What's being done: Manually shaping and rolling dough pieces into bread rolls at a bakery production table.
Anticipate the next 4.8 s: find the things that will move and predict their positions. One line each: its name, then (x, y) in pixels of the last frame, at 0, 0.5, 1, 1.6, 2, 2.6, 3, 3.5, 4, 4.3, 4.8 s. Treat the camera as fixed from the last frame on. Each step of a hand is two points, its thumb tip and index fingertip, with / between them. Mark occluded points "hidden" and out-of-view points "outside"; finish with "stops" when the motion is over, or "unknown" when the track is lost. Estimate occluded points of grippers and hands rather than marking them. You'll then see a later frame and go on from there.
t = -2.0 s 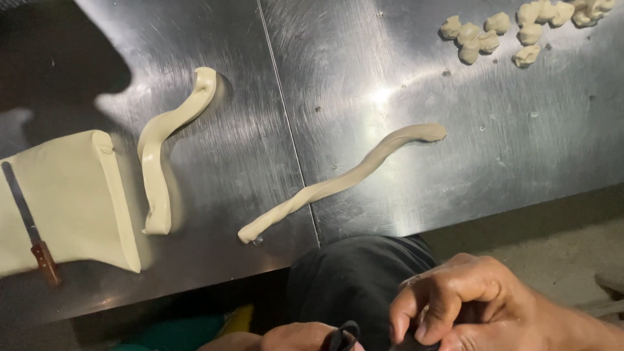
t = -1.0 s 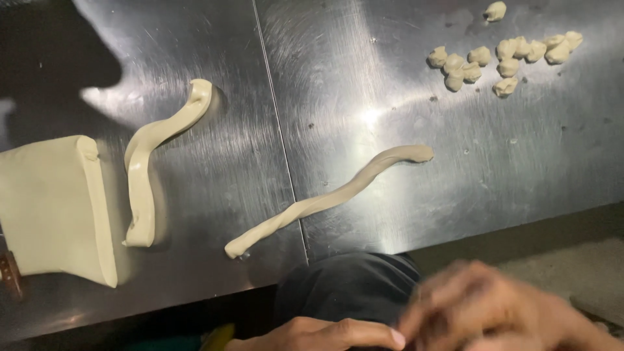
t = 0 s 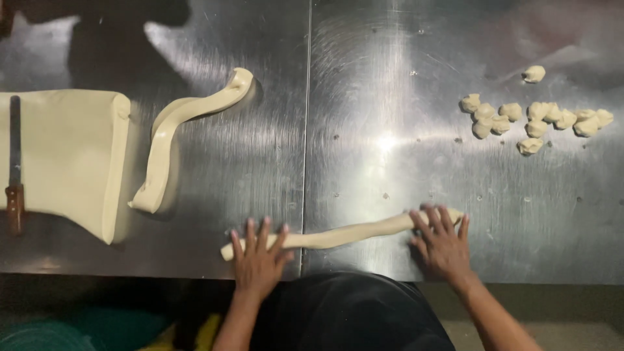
thin rolled dough rope: (343, 235) (337, 224) (335, 237) (251, 227) (294, 188) (290, 246) (277, 243) (295, 221) (273, 234) (229, 233) (231, 235)
left hand: (292, 249)/(282, 220) (302, 217)/(282, 197) (434, 201)/(423, 189) (368, 181)/(363, 180) (350, 188)/(345, 187) (353, 197)/(362, 164) (384, 209)/(377, 204) (336, 164)/(333, 168) (337, 188)/(344, 175) (353, 195)/(346, 192) (337, 169)/(335, 169)
right hand: (411, 234)/(413, 206) (431, 230)/(430, 207) (437, 195)/(434, 175) (368, 150)/(371, 157) (361, 173)/(363, 188) (355, 200)/(354, 190) (375, 185)/(373, 183) (331, 203)/(327, 220) (337, 180)/(334, 175) (346, 173)/(343, 169) (335, 212)/(339, 230)

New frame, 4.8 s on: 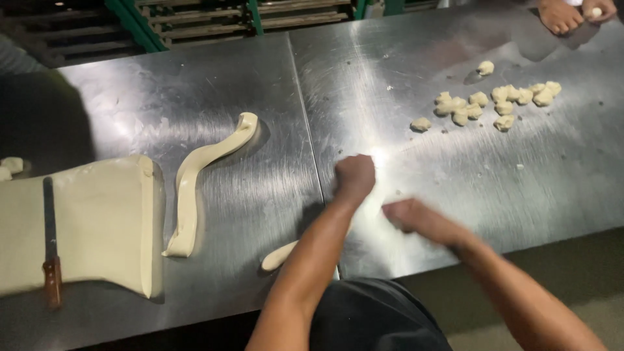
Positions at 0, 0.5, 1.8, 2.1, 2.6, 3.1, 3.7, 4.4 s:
thin rolled dough rope: (289, 251) (356, 230) (337, 216) (344, 227) (332, 226) (299, 236) (315, 236) (302, 233)
left hand: (372, 170)/(370, 171) (405, 187)/(400, 169) (358, 167)/(355, 166) (388, 183)/(391, 157) (409, 181)/(405, 181) (357, 179)/(360, 157) (397, 178)/(392, 177) (376, 190)/(375, 176)
right hand: (391, 198)/(397, 214) (415, 165)/(412, 160) (407, 203)/(409, 213) (400, 175)/(396, 166) (415, 154)/(415, 166) (393, 184)/(389, 174) (396, 150)/(394, 158) (384, 181)/(381, 170)

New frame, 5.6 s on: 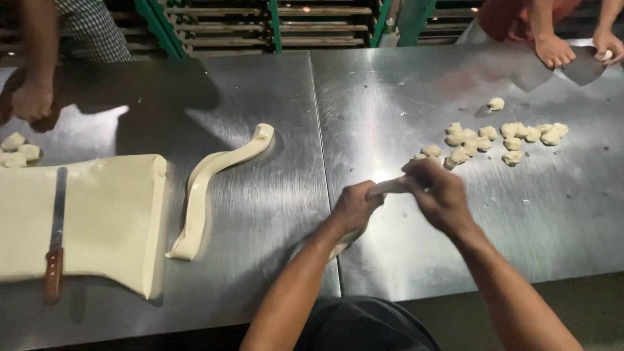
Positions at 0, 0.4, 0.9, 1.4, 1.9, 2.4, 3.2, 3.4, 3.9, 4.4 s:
thin rolled dough rope: (346, 242) (301, 266) (326, 246) (323, 241) (320, 235) (369, 188) (334, 205) (335, 199) (319, 220) hidden
small dough piece: hidden hidden hidden hidden hidden hidden hidden (386, 124) (391, 102) (391, 102)
left hand: (384, 196)/(382, 178) (399, 199)/(393, 198) (342, 201)/(351, 180) (373, 204)/(368, 202) (332, 194)/(334, 194) (375, 200)/(368, 198) (333, 196)/(335, 177) (351, 197)/(349, 176) (362, 188)/(359, 190) (348, 195)/(347, 154)
right hand: (396, 186)/(395, 179) (401, 174)/(399, 182) (366, 207)/(364, 192) (363, 182)/(364, 180) (364, 216)/(372, 225) (377, 180)/(375, 173) (357, 205)/(355, 190) (363, 190)/(357, 183) (370, 168)/(373, 182) (359, 193)/(353, 178)

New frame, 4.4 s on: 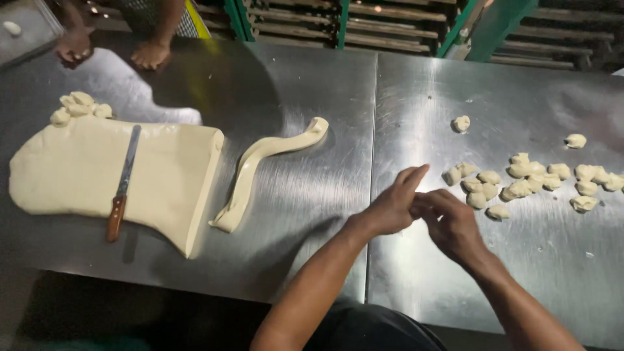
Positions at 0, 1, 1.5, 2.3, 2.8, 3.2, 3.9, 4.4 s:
left hand: (405, 211)/(414, 169) (443, 228)/(440, 228) (397, 211)/(395, 209) (447, 231)/(437, 234) (392, 210)/(387, 212) (396, 221)/(398, 187) (401, 211)/(401, 213) (420, 211)/(417, 214)
right hand: (421, 213)/(420, 197) (453, 204)/(446, 205) (430, 246)/(430, 257) (450, 206)/(445, 202) (418, 230)/(418, 245) (402, 224)/(404, 207) (412, 188)/(407, 194) (430, 188)/(427, 198)

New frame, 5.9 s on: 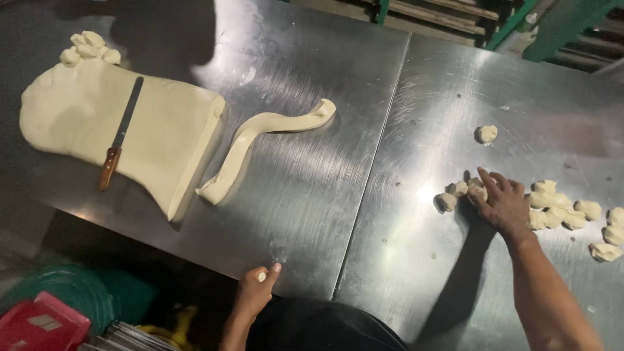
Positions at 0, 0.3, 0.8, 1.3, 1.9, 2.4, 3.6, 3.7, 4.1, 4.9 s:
thin rolled dough rope: (261, 277) (280, 276) (292, 279) (278, 272) (262, 254) hidden (239, 198) (298, 213) hidden hidden
thick cut dough strip: (250, 130) (250, 130) (250, 130) (250, 130) (250, 130) (250, 130) (350, 255) (355, 256) (360, 264) (331, 255)
bunch of small dough pieces: (470, 193) (465, 201) (472, 184) (501, 175) (381, 170) (176, 35) (202, 52) stops
left hand: (278, 265)/(262, 287) (298, 267)/(283, 286) (311, 271)/(295, 288) (295, 265)/(281, 281) (280, 251)/(265, 263) unknown
right hand: (464, 194)/(476, 171) (456, 206)/(466, 191) (454, 190)/(473, 177) (492, 166)/(502, 166) (393, 155)/(382, 147) (213, 75)/(225, 43) (424, 256)/(440, 237) (377, 263)/(393, 239) (397, 291)/(398, 295) (380, 285)/(388, 303)

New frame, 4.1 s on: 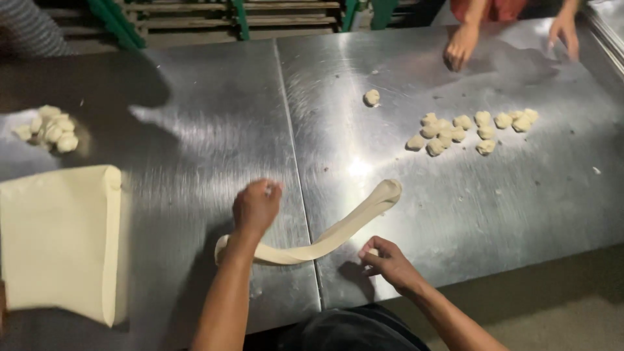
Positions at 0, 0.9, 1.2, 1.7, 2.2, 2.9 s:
thick cut dough strip: (320, 248) (291, 255) (287, 251) (288, 270) (317, 250) (400, 231)
small dough lump: hidden hidden hidden (413, 243) (470, 301) outside
left hand: (287, 193)/(280, 192) (204, 235)/(163, 222) (217, 298)/(188, 279) (333, 269)/(331, 238) (422, 298)/(430, 262) (514, 278)/(508, 240)
right hand: (359, 251)/(362, 254) (345, 258)/(359, 268) (387, 175)/(398, 168) (406, 243)/(416, 229) (447, 316)/(448, 294) outside

